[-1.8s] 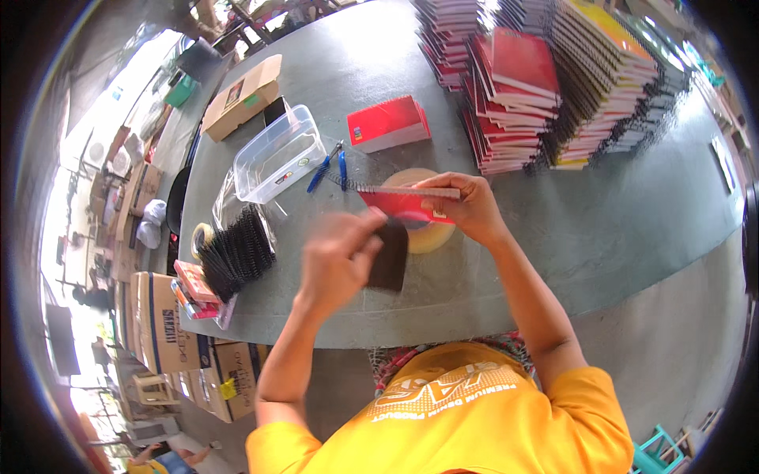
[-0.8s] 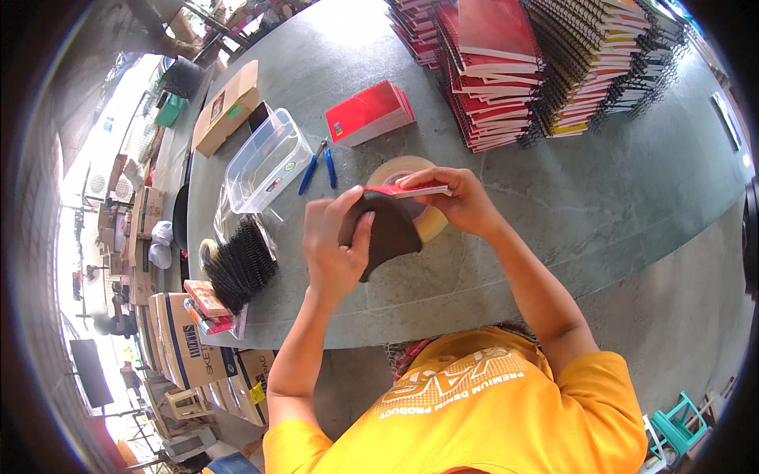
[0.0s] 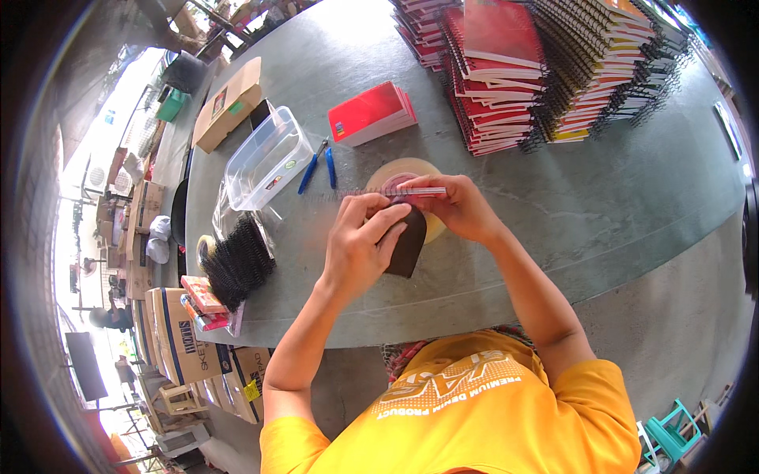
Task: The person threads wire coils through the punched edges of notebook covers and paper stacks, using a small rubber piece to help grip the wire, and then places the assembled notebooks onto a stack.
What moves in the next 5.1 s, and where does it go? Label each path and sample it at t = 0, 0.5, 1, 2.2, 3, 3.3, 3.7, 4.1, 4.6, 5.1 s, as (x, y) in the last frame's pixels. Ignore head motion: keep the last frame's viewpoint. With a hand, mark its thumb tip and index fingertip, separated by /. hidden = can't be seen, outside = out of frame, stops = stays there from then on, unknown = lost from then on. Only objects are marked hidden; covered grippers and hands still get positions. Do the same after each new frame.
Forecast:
black rubber grip piece: (406, 243) (401, 292) (349, 294) (349, 294) (349, 294) (349, 294) (349, 294) (328, 257) (300, 229) (273, 254)
small red notebook: (406, 192) (394, 203) (395, 204) (404, 198) (409, 197) (401, 199) outside (511, 29) stops
small red notebook: (364, 110) (364, 110) (364, 110) (364, 110) (364, 110) (364, 110) (364, 110) (364, 110) (357, 116) (401, 205)
black wire coil: (362, 193) (380, 199) (387, 203) (394, 197) (390, 201) (389, 202) outside (478, 30) stops
left hand: (379, 215)/(381, 196) (395, 264)/(402, 247) (381, 211)/(381, 188) (406, 199)/(406, 186) (416, 205)/(423, 185) (403, 204)/(401, 179) (316, 243)/(303, 232) (368, 266)/(340, 245) (343, 231)/(320, 220) (389, 224)/(375, 210)
right hand: (411, 207)/(396, 192) (410, 207)/(394, 195) (412, 209)/(394, 202) (417, 208)/(406, 191) (420, 206)/(413, 195) (423, 210)/(402, 193) (509, 38)/(504, 6) (373, 121)/(365, 102) (369, 133)/(358, 127) (416, 188)/(428, 140)

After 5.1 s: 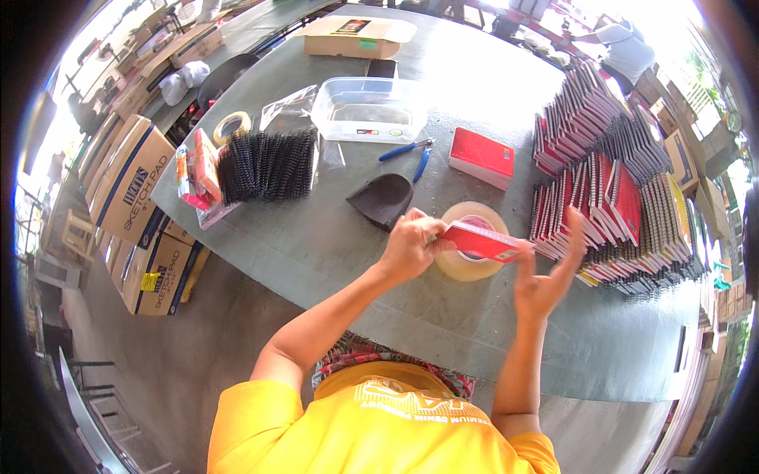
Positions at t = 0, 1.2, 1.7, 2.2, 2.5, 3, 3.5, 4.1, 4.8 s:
black rubber grip piece: (382, 199) (382, 199) (382, 199) (382, 199) (382, 199) (354, 102) (455, 261) (470, 263) (448, 285)
small red notebook: (480, 242) (481, 240) (500, 248) (489, 245) (491, 244) (483, 240) (477, 236) (484, 236) (475, 227)
black wire coil: hidden (404, 252) (415, 245) (414, 217) (427, 211) (434, 206) (457, 205) (499, 222) (478, 217)
left hand: (451, 246)/(448, 228) (418, 252)/(440, 212) (456, 240)/(452, 232) (425, 221)/(427, 210) (437, 211)/(435, 195) (349, 81)/(328, 55) (438, 233)/(455, 219) (461, 230)/(478, 215) (455, 259)/(472, 248)
right hand: (513, 241)/(547, 221) (466, 229)/(468, 219) (463, 235)/(470, 230) (462, 229)/(464, 216) (462, 227)/(468, 218) (495, 246)/(497, 234) (477, 248)/(479, 233) (477, 243)/(476, 228) (473, 245)/(475, 225)

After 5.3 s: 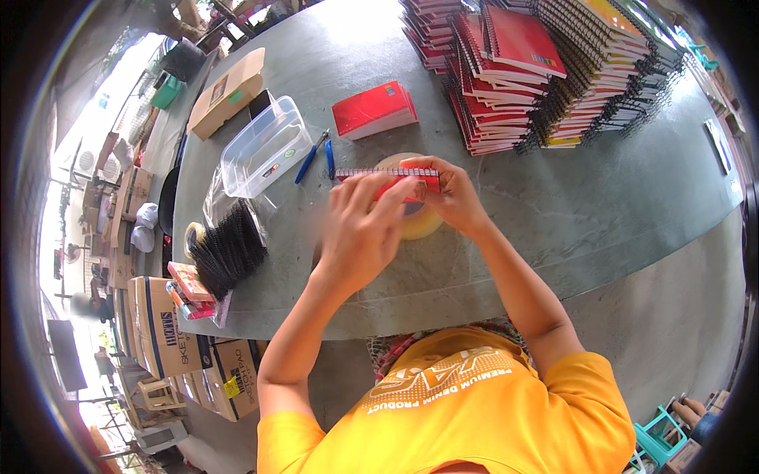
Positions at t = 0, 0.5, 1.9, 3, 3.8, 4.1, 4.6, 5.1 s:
small red notebook: (389, 181) (392, 192) outside (486, 30) stops
small red notebook: (370, 108) (370, 108) (370, 108) (426, 177) (420, 177) (419, 179) (427, 179) (409, 178)
black wire coil: (387, 173) (382, 184) outside (518, 29) stops
black wire coil: hidden hidden hidden (243, 219) (256, 219) (321, 209) (341, 194) (328, 203)
left hand: (396, 208)/(403, 187) (421, 191)/(427, 179) (476, 29)/outside (275, 202)/(272, 206) (232, 210)/(223, 192) (361, 211)/(359, 191) (357, 188)/(354, 183) (324, 196)/(326, 186)
right hand: (409, 184)/(401, 171) (422, 197)/(412, 189) (525, 71)/(534, 43) (434, 180)/(424, 173) (383, 178)/(379, 172) (381, 181)/(376, 175) (380, 190)/(383, 188) (351, 193)/(362, 186)

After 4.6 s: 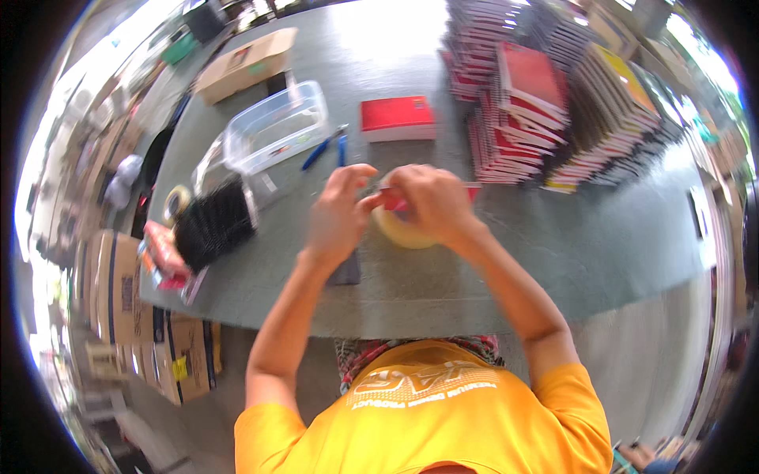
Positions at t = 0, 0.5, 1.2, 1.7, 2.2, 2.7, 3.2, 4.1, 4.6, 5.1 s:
black rubber grip piece: (346, 269) (346, 269) (356, 242) (382, 225) (410, 227) (433, 229) (354, 286) stops
small red notebook: (427, 196) (425, 194) (396, 198) (415, 196) (425, 195) (426, 197) (402, 199) (397, 206) (397, 206) (545, 85)
black wire coil: (350, 193) (321, 199) (325, 188) (349, 180) (380, 183) (371, 184) (370, 186) (372, 199) (373, 198) (494, 40)
left hand: (368, 191)/(364, 185) (331, 193)/(335, 183) (334, 236)/(339, 204) (353, 196)/(358, 170) (392, 206)/(397, 184) (413, 213)/(427, 194) (385, 245)/(388, 221) (451, 220)/(457, 200) (450, 220)/(457, 205) (356, 127)/(330, 100)
right hand: (389, 197)/(391, 195) (359, 194)/(371, 190) (393, 197)/(397, 178) (425, 201)/(417, 187) (426, 204)/(418, 190) (419, 212)/(410, 194) (425, 208)/(415, 190) (438, 218)/(436, 207) (439, 218)/(437, 207) (542, 114)/(529, 87)

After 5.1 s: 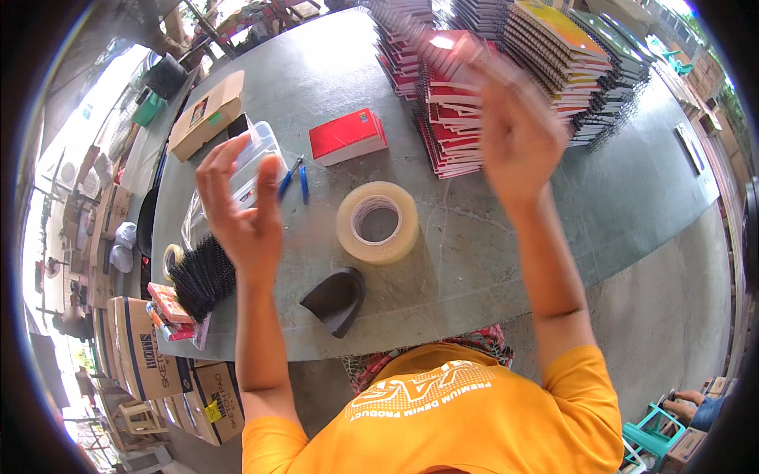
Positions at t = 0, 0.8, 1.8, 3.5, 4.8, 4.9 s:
small red notebook: (454, 58) (454, 58) (503, 74) hidden hidden hidden
small red notebook: (474, 62) (417, 149) (565, 177) (485, 60) stops
small red notebook: (344, 132) (344, 132) (344, 132) (368, 193) (348, 227) (360, 222)
black wire coil: (415, 30) hidden (555, 143) (459, 60) stops
black wire coil: hidden hidden hidden hidden (305, 242) (318, 231)
left hand: (287, 162)/(257, 143) (410, 120)/(425, 70) (506, 89)/(509, 51) (235, 253)/(227, 251) (321, 236)/(317, 223) (325, 231)/(319, 219)
right hand: (474, 95)/(444, 70) (449, 137)/(433, 110) (582, 205)/(581, 193) (394, 181)/(392, 170) (357, 211)/(347, 206) (357, 212)/(350, 207)

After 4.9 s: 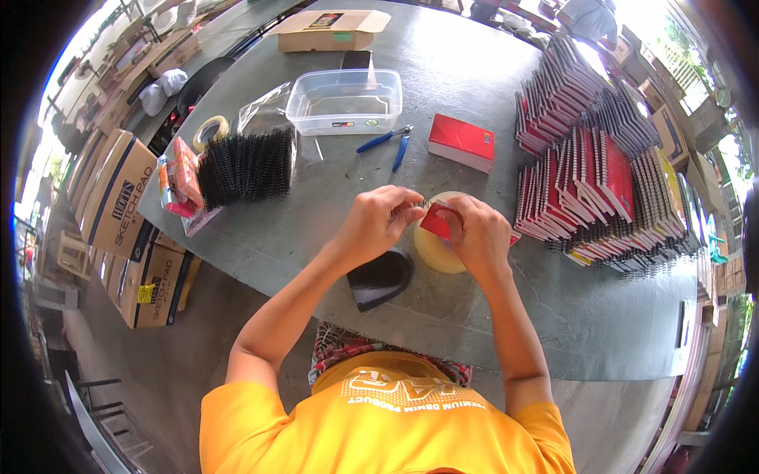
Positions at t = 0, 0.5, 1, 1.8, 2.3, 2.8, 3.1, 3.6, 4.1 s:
black rubber grip piece: (381, 277) (381, 277) (381, 277) (381, 277) (409, 260) (437, 211) (453, 242) (447, 272) (397, 287)
small red notebook: (458, 226) (449, 225) (430, 230) (447, 222) (469, 229) (472, 232) (484, 232) (481, 230) (467, 232)
black wire coil: (409, 207) (407, 210) (399, 198) (387, 181) (402, 197) (416, 196) (431, 192) (420, 198) (425, 212)
left hand: (416, 212)/(416, 198) (416, 215)/(413, 205) (420, 212)/(419, 198) (433, 241)/(435, 225) (424, 217)/(443, 194) (420, 223)/(441, 202) (432, 223)/(452, 207) (429, 239)/(438, 215) (432, 226)/(443, 217)
right hand: (449, 215)/(446, 206) (442, 217)/(435, 206) (437, 223)/(438, 210) (452, 206)/(453, 191) (484, 223)/(484, 207) (463, 237)/(466, 222) (457, 238)/(456, 221) (456, 238)/(457, 219) (450, 240)/(452, 223)

